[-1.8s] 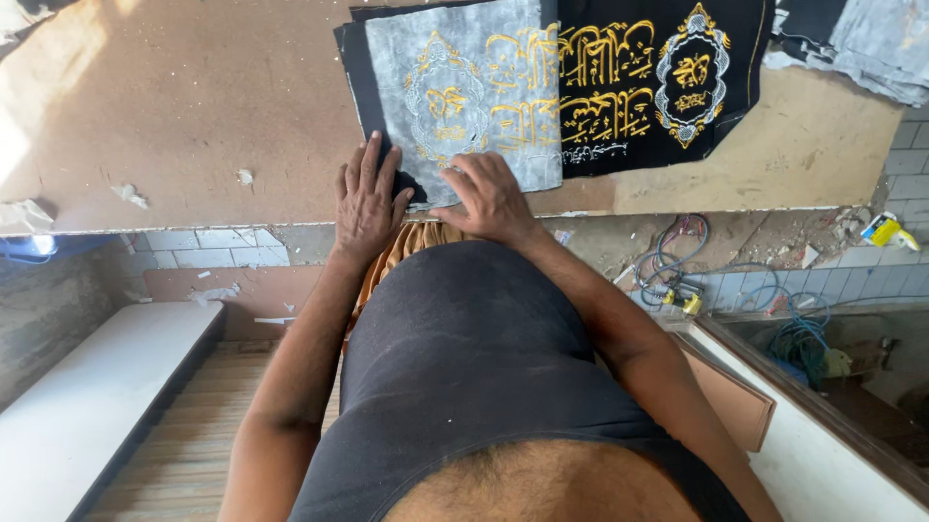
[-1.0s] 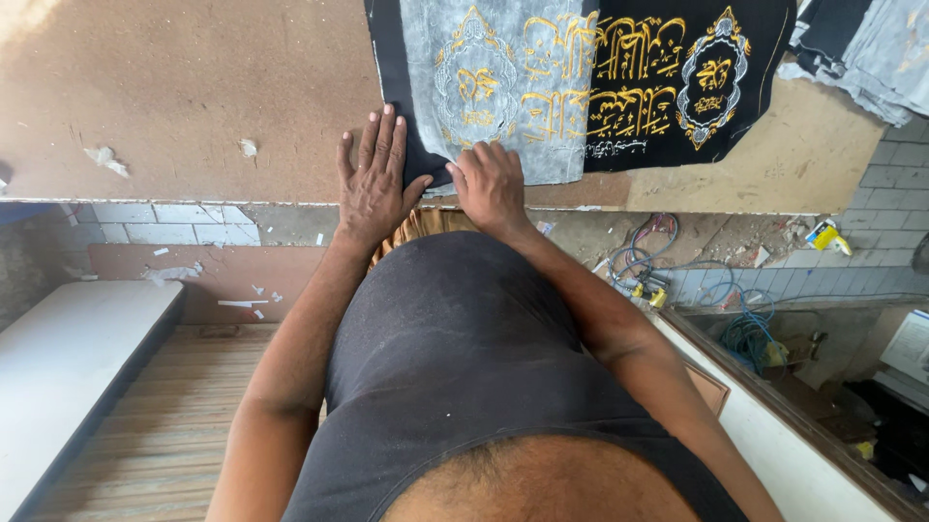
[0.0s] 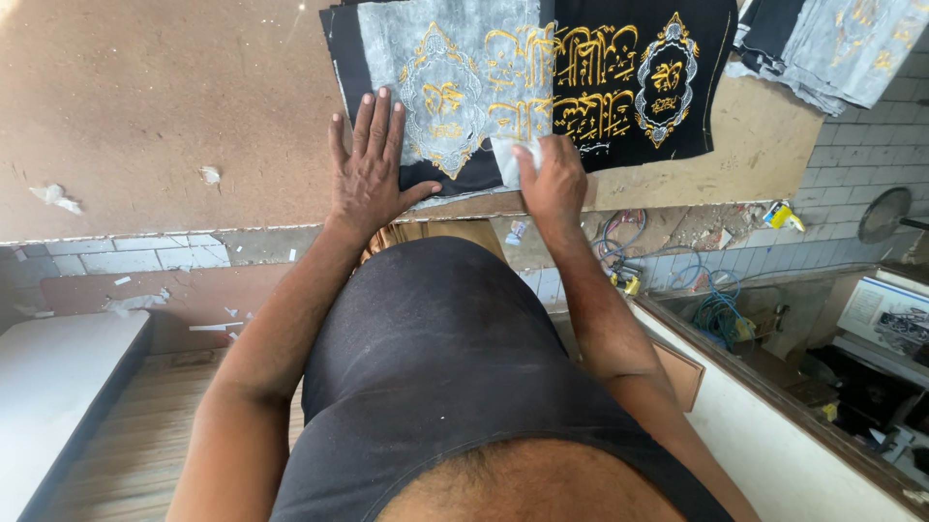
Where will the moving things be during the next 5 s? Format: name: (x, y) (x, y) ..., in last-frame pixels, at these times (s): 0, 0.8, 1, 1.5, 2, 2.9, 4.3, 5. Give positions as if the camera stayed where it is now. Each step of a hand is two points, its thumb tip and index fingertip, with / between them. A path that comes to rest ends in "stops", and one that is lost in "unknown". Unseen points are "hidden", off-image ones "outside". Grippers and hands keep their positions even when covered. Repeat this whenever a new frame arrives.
white embroidery backing sheet: (508, 152) (529, 136) (523, 140) (638, 153) (613, 143) (656, 169) (388, 2) (405, 21)
left hand: (443, 192)/(394, 105) (449, 191)/(401, 105) (451, 194)/(405, 104) (454, 194)/(411, 102) (458, 193)/(415, 101) (442, 188)/(400, 97) (402, 126)/(352, 89) (421, 71)/(339, 5)
right hand: (510, 149)/(538, 143) (522, 147)/(546, 134) (542, 147)/(547, 144) (640, 167)/(650, 144) (612, 152)/(619, 151) (657, 179)/(658, 157) outside (419, 29)/outside

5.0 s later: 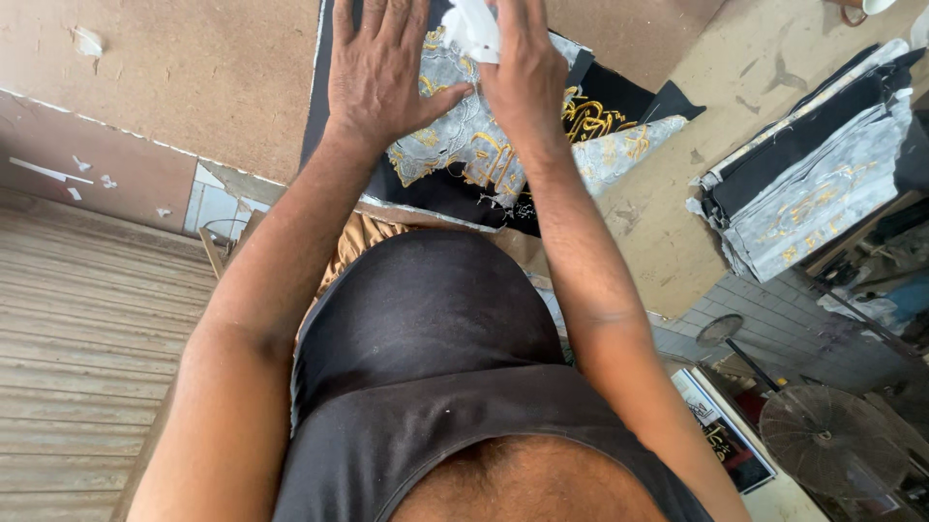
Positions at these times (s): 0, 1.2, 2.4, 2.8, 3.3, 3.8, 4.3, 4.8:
black cloth with gold embroidery: (508, 145) (508, 145) (508, 145) (508, 145) (508, 145) (535, 135) (519, 122) (510, 122)
white embroidery backing sheet: (470, 29) (484, 70) outside hidden hidden hidden hidden hidden
left hand: (465, 88)/outside (470, 97)/outside (474, 96)/outside (473, 99)/outside (480, 97)/outside (483, 89)/outside (498, 93)/outside (446, 167)/(412, 73)
right hand: (480, 46)/outside (531, 72)/(530, 63) outside outside (798, 44)/(808, 52) (560, 185)/(580, 166) (634, 259)/(639, 257) (660, 211)/(666, 212)

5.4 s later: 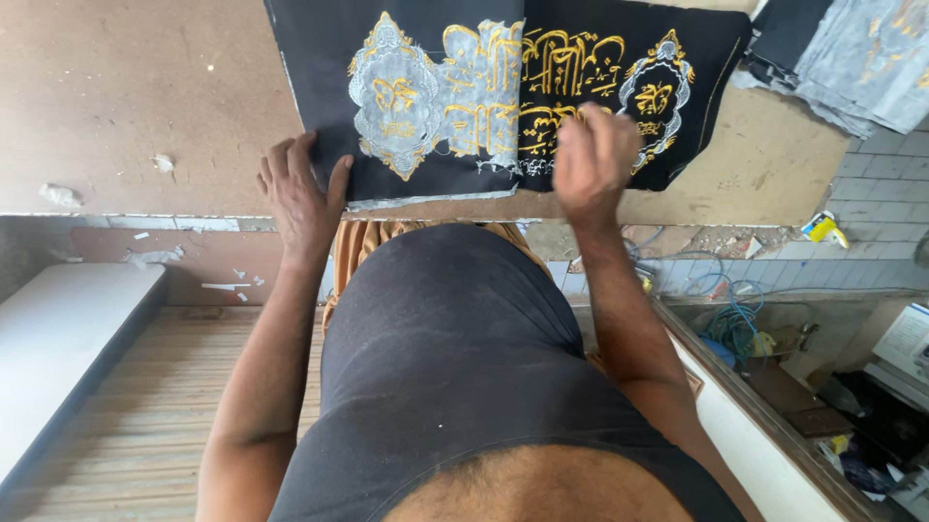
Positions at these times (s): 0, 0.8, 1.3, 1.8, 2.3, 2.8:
black cloth with gold embroidery: (505, 96) (471, 112) (497, 99) (602, 76) (667, 65) (629, 81)
left hand: (350, 161)/(312, 135) (277, 204)/(277, 195) (356, 126)/(317, 97) (589, 95)/(570, 83) (718, 113)/(719, 92) (702, 118)/(712, 90)
right hand: (564, 131)/(572, 122) (388, 193)/(388, 178) (430, 166)/(433, 145) (678, 113)/(671, 117) (713, 127)/(703, 132) (758, 96)/(837, 64)

